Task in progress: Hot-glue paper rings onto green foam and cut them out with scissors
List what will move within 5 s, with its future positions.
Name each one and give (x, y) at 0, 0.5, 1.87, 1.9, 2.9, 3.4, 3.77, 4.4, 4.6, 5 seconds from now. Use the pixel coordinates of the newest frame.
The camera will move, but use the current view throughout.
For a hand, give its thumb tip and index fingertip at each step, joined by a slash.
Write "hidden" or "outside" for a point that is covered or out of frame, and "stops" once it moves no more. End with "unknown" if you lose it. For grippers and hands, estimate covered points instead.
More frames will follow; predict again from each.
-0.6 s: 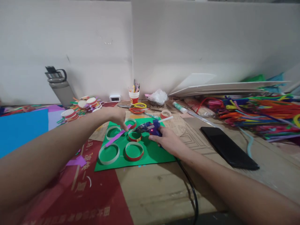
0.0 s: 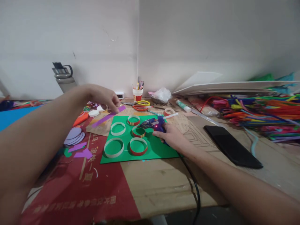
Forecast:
long purple foam strip: (108, 117) (87, 144) hidden hidden hidden (98, 146) stops
small red paper ring: (169, 112) (169, 112) (171, 110) (171, 110) (170, 109) (159, 99) (126, 102) (117, 117) stops
left hand: (118, 115)/(112, 113) (99, 137)/(104, 131) (167, 114)/(172, 109) (167, 114)/(172, 108) (165, 114)/(167, 115) (161, 103)/(159, 106) (129, 104)/(128, 107) (118, 111)/(118, 111) (118, 117)/(122, 111) (116, 122)/(122, 113)

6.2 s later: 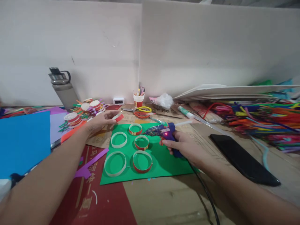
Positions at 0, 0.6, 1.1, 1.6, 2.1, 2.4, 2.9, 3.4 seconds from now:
blue hot glue gun: (165, 131) (178, 121) (186, 117) (186, 118) (183, 120) (186, 118) (190, 115) (186, 118)
green foam sheet with glued rings: (143, 149) (143, 149) (143, 149) (144, 152) (145, 164) stops
small red paper ring: (118, 117) (133, 116) (151, 125) (150, 128) (150, 128) (144, 135) (152, 132) (152, 132)
left hand: (118, 122)/(121, 112) (132, 120)/(135, 110) (153, 130)/(154, 114) (151, 122)/(144, 125) (149, 127)/(139, 129) (148, 139)/(145, 129) (153, 126)/(149, 126) (141, 139)/(138, 132)
right hand: (161, 140)/(165, 141) (173, 128)/(174, 129) (181, 126)/(181, 126) (179, 126)/(180, 127) (177, 129)/(176, 129) (179, 127)/(180, 127) (183, 123)/(185, 124) (179, 126)/(182, 127)

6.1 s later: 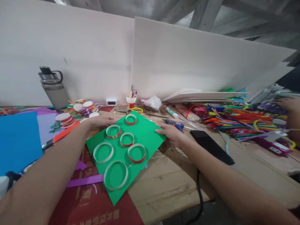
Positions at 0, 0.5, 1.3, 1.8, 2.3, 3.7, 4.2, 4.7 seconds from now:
green foam sheet with glued rings: (127, 144) (131, 128) (130, 140) (130, 138) (129, 138) (125, 126) (117, 114) (113, 96)
small red paper ring: (131, 119) (140, 111) (141, 125) (141, 125) (142, 126) (139, 147) stops
red and yellow scissors: (133, 111) (133, 111) (133, 111) (133, 111) (127, 112) (155, 86) (144, 114) hidden
left hand: (119, 122)/(120, 126) (100, 105)/(110, 112) (110, 121)/(111, 121) (109, 119)/(109, 120) (108, 118)/(110, 119) (100, 110)/(104, 111) (94, 104)/(99, 104) (81, 98)/(92, 95)
right hand: (153, 130)/(152, 129) (160, 124)/(158, 124) (139, 111)/(140, 110) (129, 115)/(130, 112) (130, 111)/(131, 107) (151, 89)/(152, 81) (139, 117)/(140, 109) unknown

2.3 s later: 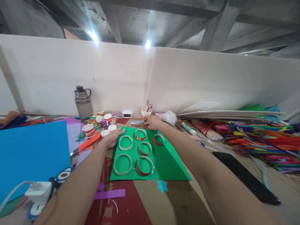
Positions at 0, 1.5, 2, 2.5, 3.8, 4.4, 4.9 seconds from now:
green foam sheet with glued rings: (146, 152) (143, 139) (136, 126) (133, 110) (128, 102) (129, 104) (134, 106)
small red paper ring: (159, 140) (160, 165) stops
red and yellow scissors: (142, 124) (175, 103) (165, 130) hidden (171, 130) (164, 141) hidden
left hand: (127, 130)/(129, 131) (121, 122)/(124, 123) (116, 116)/(120, 117) (106, 111)/(115, 108) (100, 106)/(110, 100) (101, 107)/(111, 102) (106, 107)/(116, 103)
right hand: (147, 124)/(147, 120) (171, 105)/(172, 97) (160, 134)/(160, 124) unknown

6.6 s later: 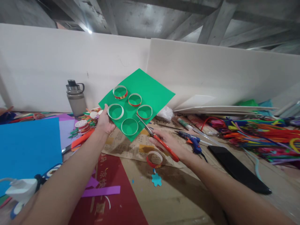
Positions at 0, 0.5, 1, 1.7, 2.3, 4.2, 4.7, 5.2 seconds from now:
green foam sheet with glued rings: (136, 103) (136, 104) (139, 105) (139, 105) (141, 108) (141, 109) (143, 111) (146, 109)
left hand: (107, 102)/(116, 100) (107, 102)/(116, 101) (111, 103)/(120, 103) (111, 102)/(119, 102) (115, 104)/(122, 105) (117, 106)/(122, 106) (121, 108)/(126, 107) (121, 108)/(125, 106)
right hand: (149, 139)/(149, 140) (148, 139)/(154, 146) (149, 139)/(151, 142) (147, 140)/(152, 144) (148, 139)/(153, 144) unknown

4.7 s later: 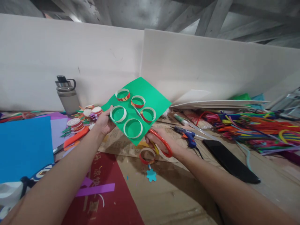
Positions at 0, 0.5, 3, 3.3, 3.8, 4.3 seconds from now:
green foam sheet with glued rings: (137, 108) (140, 105) (105, 75) (121, 83) (130, 90) (133, 92)
red and yellow scissors: (150, 129) (151, 129) (149, 129) (149, 127) (152, 124) (153, 123)
left hand: (115, 105)/(120, 104) (114, 105)/(119, 103) (92, 93)/(100, 87) (110, 97)/(115, 92) (122, 102)/(124, 97) (123, 105)/(126, 99)
right hand: (148, 138)/(151, 140) (150, 139)/(153, 142) (146, 134)/(149, 136) (145, 131)/(147, 134) (147, 126)/(148, 131) (146, 126)/(149, 129)

